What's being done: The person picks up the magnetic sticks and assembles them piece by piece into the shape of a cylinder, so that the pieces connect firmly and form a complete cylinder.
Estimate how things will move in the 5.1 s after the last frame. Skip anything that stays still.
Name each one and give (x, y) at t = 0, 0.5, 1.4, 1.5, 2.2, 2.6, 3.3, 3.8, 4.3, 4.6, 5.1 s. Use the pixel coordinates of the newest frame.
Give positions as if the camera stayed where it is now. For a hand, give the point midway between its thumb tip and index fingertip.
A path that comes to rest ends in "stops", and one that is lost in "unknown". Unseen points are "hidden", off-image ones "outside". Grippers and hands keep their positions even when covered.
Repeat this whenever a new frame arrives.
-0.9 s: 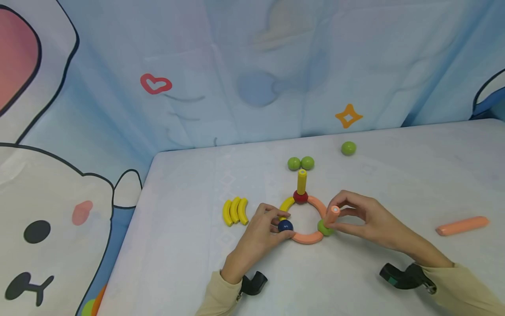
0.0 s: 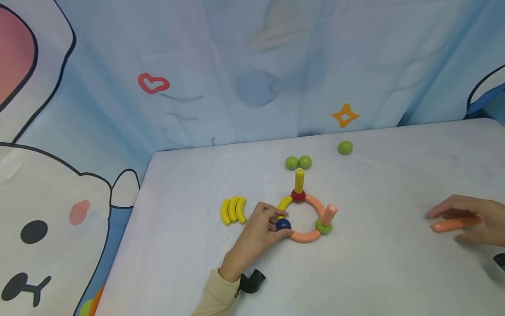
straight peach magnetic stick: (457, 224) (409, 223) (276, 223) (268, 227) (277, 215) (280, 216) stops

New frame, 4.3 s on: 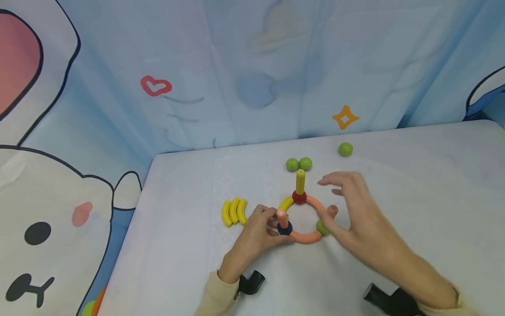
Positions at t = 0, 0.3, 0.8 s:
right hand: (333, 195) (356, 155) (353, 150)

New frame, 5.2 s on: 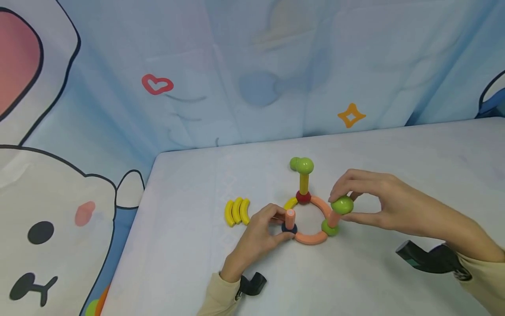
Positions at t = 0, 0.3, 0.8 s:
right hand: (350, 214) (352, 213) (355, 180)

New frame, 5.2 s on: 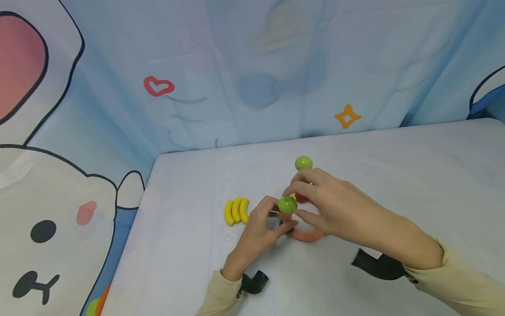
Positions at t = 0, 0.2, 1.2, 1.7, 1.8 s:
left hand: (305, 216) (304, 218) (266, 199) (268, 206) (269, 207)
right hand: (305, 208) (317, 197) (347, 177) (346, 166) (343, 165)

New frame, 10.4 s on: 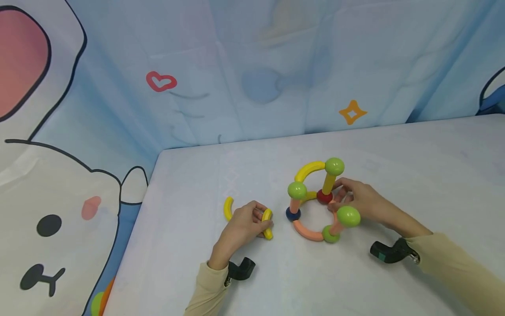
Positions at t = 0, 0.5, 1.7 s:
straight peach magnetic stick: (338, 226) (323, 236) (315, 241)
green magnetic ball: (335, 167) (338, 177) (340, 182)
green magnetic ball: (349, 216) (331, 227) (322, 232)
curved yellow magnetic stick: (267, 223) (266, 222) (286, 217)
left hand: (283, 217) (283, 214) (304, 210)
right hand: (339, 198) (339, 203) (327, 181)

